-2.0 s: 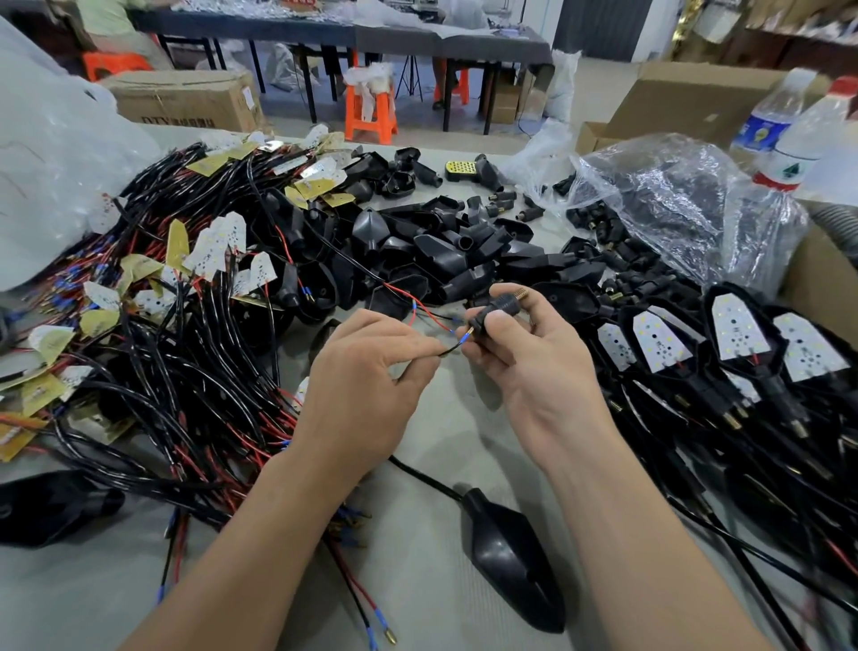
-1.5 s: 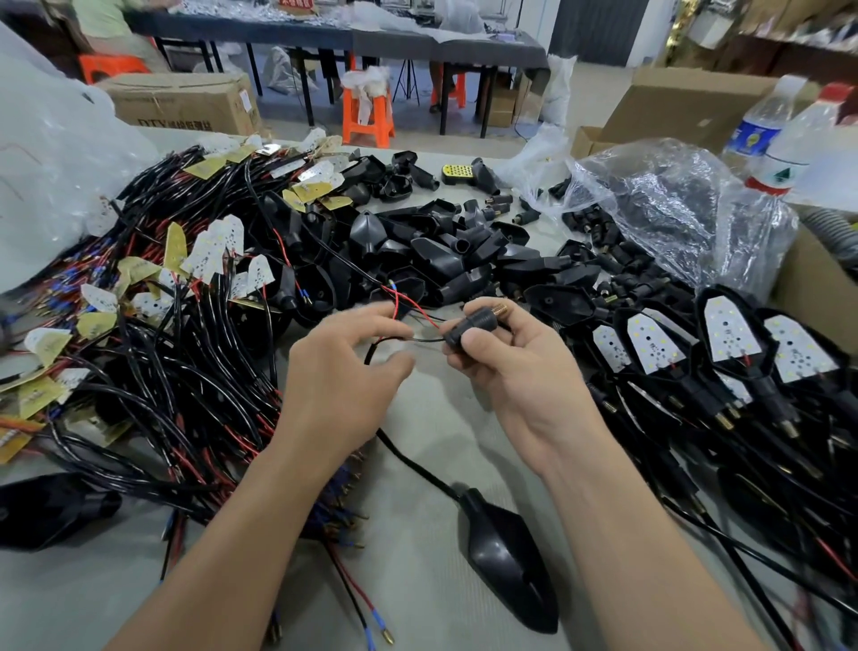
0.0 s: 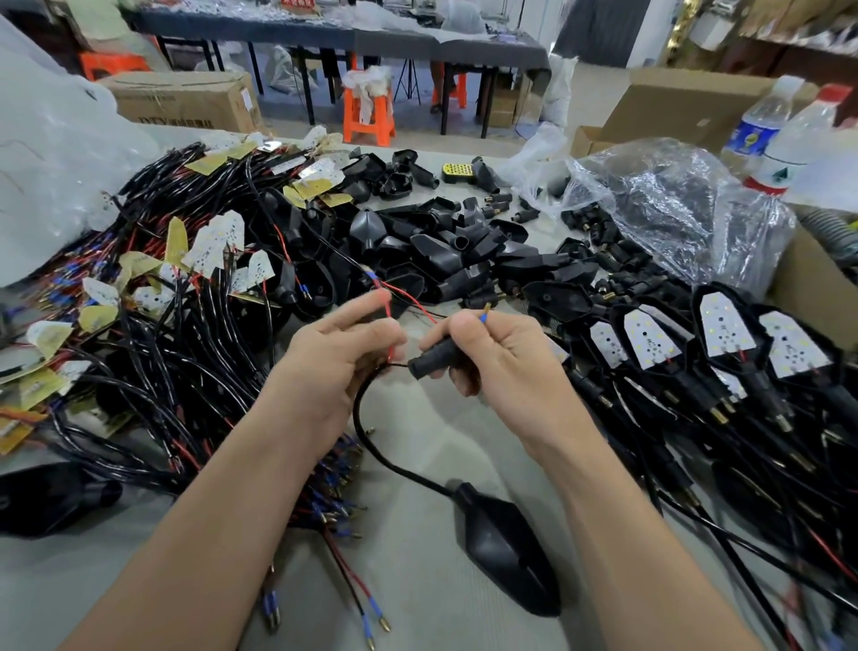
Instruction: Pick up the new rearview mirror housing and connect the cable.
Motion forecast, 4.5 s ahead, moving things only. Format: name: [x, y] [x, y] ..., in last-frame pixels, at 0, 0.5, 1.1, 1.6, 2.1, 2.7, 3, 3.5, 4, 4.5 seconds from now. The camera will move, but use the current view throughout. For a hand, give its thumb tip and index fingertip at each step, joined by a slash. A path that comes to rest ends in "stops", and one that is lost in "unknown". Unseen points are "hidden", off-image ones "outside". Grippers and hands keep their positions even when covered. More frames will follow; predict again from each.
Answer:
black connector stem with threaded end: [437, 357] [446, 326] [461, 320] [462, 321] [459, 327] [455, 339] [454, 337] [459, 335] [467, 334] [454, 337]
left hand: [397, 329]/[395, 298] [416, 314]/[428, 313] [389, 336]/[407, 339] [399, 339]/[413, 330] [401, 333]/[423, 328] [408, 359]/[418, 356] [416, 345]/[411, 323] [417, 348]/[416, 336] [415, 335]/[422, 316] [419, 344]/[420, 345]
right hand: [457, 311]/[425, 349] [469, 312]/[449, 306] [490, 303]/[459, 306] [489, 304]/[458, 312] [485, 310]/[457, 316] [480, 323]/[452, 330] [479, 322]/[451, 328] [480, 313]/[453, 332] [492, 307]/[466, 331] [474, 311]/[458, 333]

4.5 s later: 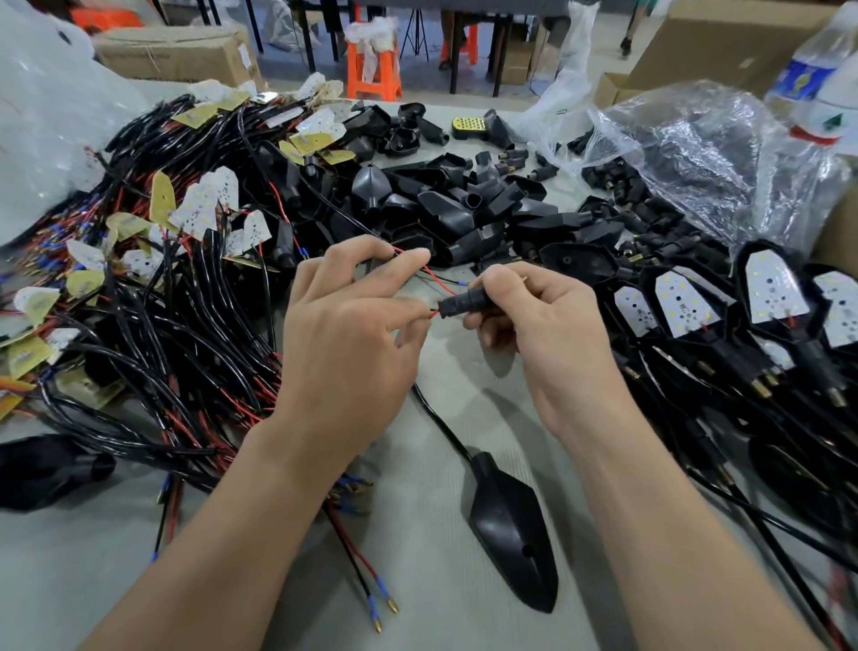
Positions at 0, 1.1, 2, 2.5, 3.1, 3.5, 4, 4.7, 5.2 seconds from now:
black mirror housing with LED board and cable: [512, 533] [530, 549] [534, 555] [540, 553] [558, 582] [561, 582] [523, 565] [435, 458] [416, 424]
black connector stem with threaded end: [465, 303] [487, 296] [469, 309] [476, 315] [490, 321] [485, 316] [476, 312] [485, 320] [476, 326]
left hand: [427, 311]/[428, 312] [424, 295]/[434, 323] [437, 319]/[442, 296] [460, 326]/[443, 350] [476, 332]/[477, 341] [463, 314]/[488, 364] [462, 316]/[482, 353] [471, 326]/[485, 368] [466, 324]/[480, 367]
right hand: [488, 274]/[470, 299] [505, 257]/[494, 292] [486, 272]/[485, 308] [491, 272]/[473, 301] [531, 255]/[515, 295] [574, 239]/[559, 265] [502, 264]/[484, 280] [513, 259]/[500, 272] [479, 294]/[468, 306]

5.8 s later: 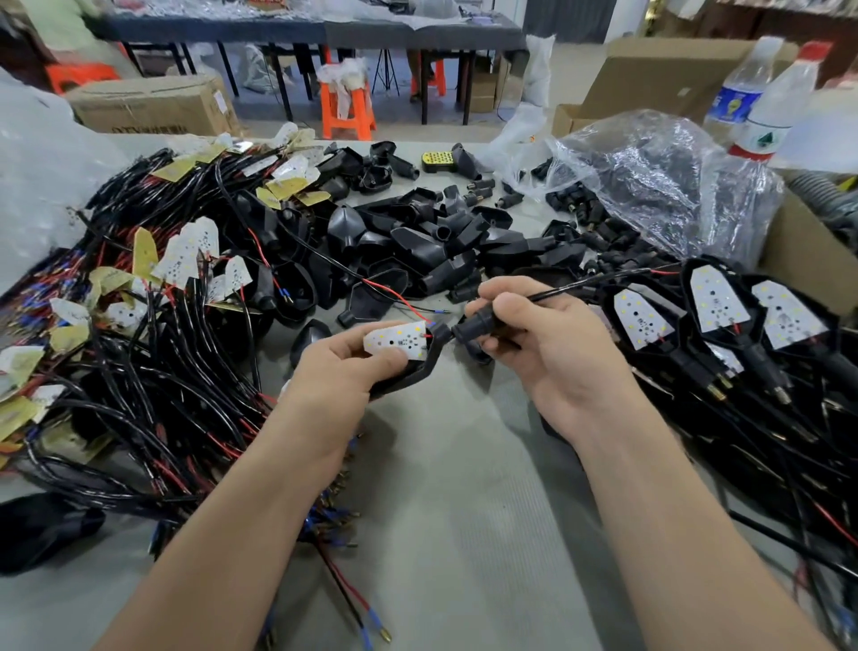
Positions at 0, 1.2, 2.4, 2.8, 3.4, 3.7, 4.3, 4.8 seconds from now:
black mirror housing with LED board and cable: [399, 352] [355, 357] [289, 244] [246, 210] [285, 210] [435, 228] [712, 312] [650, 327]
black connector stem with threaded end: [476, 325] [424, 336] [362, 156] [340, 161] [390, 240] [538, 209] [772, 371] [717, 396]
left hand: [403, 355]/[419, 326] [365, 330]/[374, 325] [338, 334]/[333, 295] [328, 327]/[344, 305] [369, 320]/[373, 309] [442, 346]/[458, 316] [591, 359]/[571, 309] [576, 364]/[598, 323]
right hand: [492, 306]/[483, 294] [450, 345]/[454, 325] [435, 332]/[432, 300] [426, 311]/[415, 340] [472, 351]/[470, 363] [544, 336]/[549, 339] [754, 389]/[804, 474] [746, 463]/[704, 393]

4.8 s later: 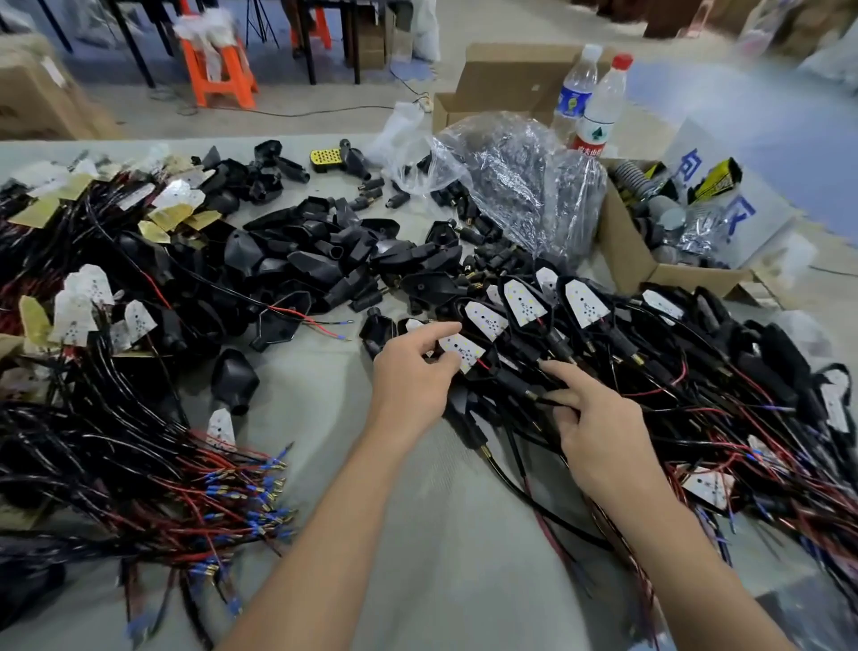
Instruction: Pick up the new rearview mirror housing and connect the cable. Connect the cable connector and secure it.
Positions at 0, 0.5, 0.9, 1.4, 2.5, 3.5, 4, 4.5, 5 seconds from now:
black connector stem with threaded end: [516, 385] [502, 390] [506, 410] stops
black mirror housing shell: [378, 333] [378, 333] [378, 333] [378, 333] [239, 438] [169, 445] [190, 434] [268, 423] [297, 415]
black cable with LED board and red wires: hidden hidden hidden hidden hidden [175, 341] [324, 228] [357, 246] [368, 251]
left hand: [451, 357]/[464, 324] [423, 380]/[433, 335] [410, 413]/[423, 387] [314, 415]/[335, 392] [203, 401]/[250, 424] [103, 406]/[172, 426] [142, 400]/[184, 417] [241, 405]/[286, 389] [274, 396]/[302, 389]
right hand: [565, 409]/[538, 365] [512, 420]/[497, 379] [444, 425]/[428, 388] [421, 393]/[404, 384] [307, 403]/[268, 397] [179, 377]/[208, 390] [328, 211]/[319, 227] [348, 254]/[348, 246] [358, 263]/[355, 256]

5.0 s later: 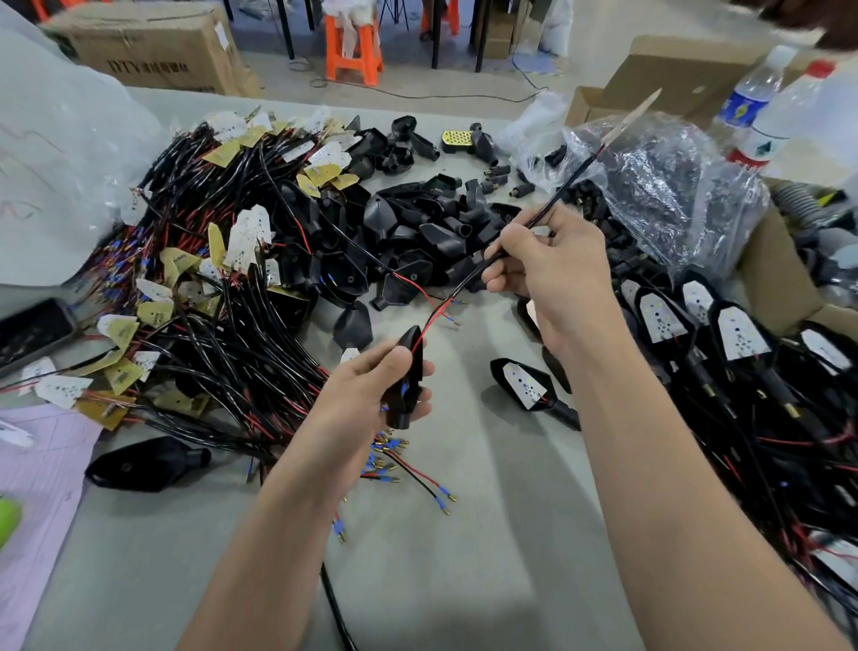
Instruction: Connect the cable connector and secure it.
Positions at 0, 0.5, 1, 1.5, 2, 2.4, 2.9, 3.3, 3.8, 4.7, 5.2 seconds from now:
black mirror housing shell: [405, 376] [420, 362] [403, 322] [394, 311] [351, 308] [391, 314] [407, 324] [404, 342] [457, 400] [534, 520] [537, 529]
black cable with LED board and red wires: [523, 231] [487, 256] [418, 393] [448, 383] [465, 406] [430, 384] [452, 376] [475, 323] [511, 304] [426, 382] [431, 415]
left hand: [403, 352]/[427, 351] [412, 336]/[442, 349] [382, 303]/[428, 302] [360, 300]/[413, 299] [315, 293]/[366, 283] [362, 299]/[412, 291] [393, 311]/[413, 294] [396, 353]/[398, 324] [464, 408]/[462, 382] [418, 305]/[440, 308] [429, 332]/[435, 319]
right hand: [508, 242]/[511, 234] [469, 266]/[471, 267] [420, 347]/[419, 325] [436, 404]/[425, 422] [480, 423]/[475, 410] [416, 381]/[431, 373] [447, 381]/[451, 382] [472, 329]/[466, 326] [521, 286]/[511, 257] [455, 406]/[430, 411] [525, 275]/[499, 278]

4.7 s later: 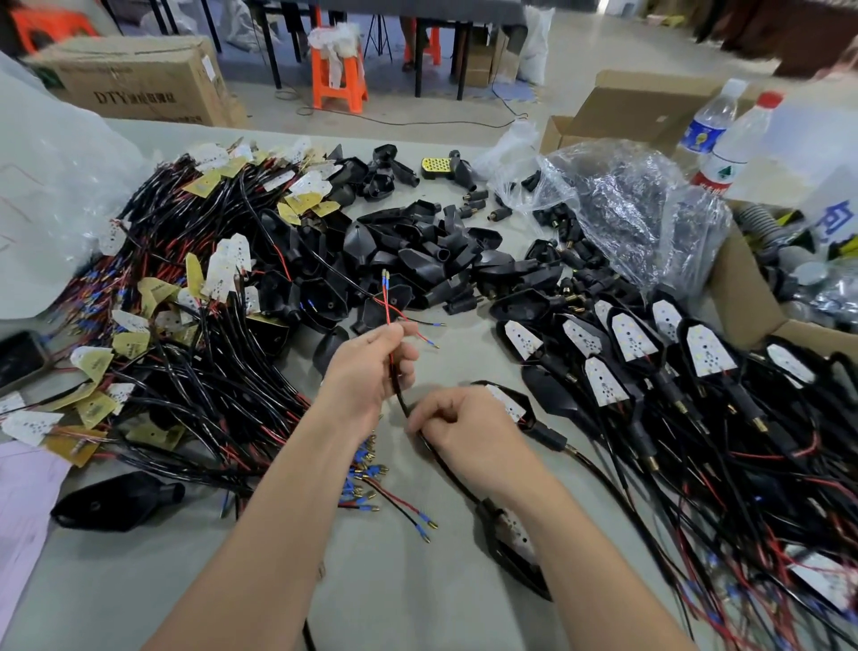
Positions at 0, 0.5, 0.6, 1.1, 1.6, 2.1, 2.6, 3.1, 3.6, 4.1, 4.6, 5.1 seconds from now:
black mirror housing shell: [516, 544] [520, 553] [529, 563] [526, 563] [499, 532] [504, 546] [499, 540] [496, 544] [499, 547] [489, 560] [493, 572] [505, 572]
black cable with LED board and red wires: [405, 407] [412, 439] [416, 447] [424, 455] [419, 453] [416, 468] [418, 471] [420, 445] [432, 443] [407, 465] [405, 477] [429, 460]
black connector stem with threaded end: hidden hidden hidden [458, 300] [468, 332] [488, 331] [481, 341] [477, 338] [459, 350] [445, 377] [444, 384] [455, 367]
left hand: [396, 330]/[418, 332] [409, 356]/[415, 343] [415, 362]/[414, 350] [418, 367]/[426, 357] [407, 343]/[416, 337] [419, 354]/[430, 351] [420, 358]/[431, 353] [427, 367]/[436, 363] [433, 365]/[441, 364] [423, 349]/[433, 339] [430, 364]/[440, 360] [410, 347]/[425, 344]
right hand: [435, 430]/[409, 436] [501, 298]/[477, 300] [477, 311]/[462, 301] [453, 314]/[451, 304] [459, 338]/[465, 322] [485, 336]/[501, 322] [480, 348]/[491, 326] [476, 343]/[490, 325] [478, 331]/[464, 335] [461, 343]/[444, 358] [457, 348]/[442, 363] [476, 341]/[462, 353]

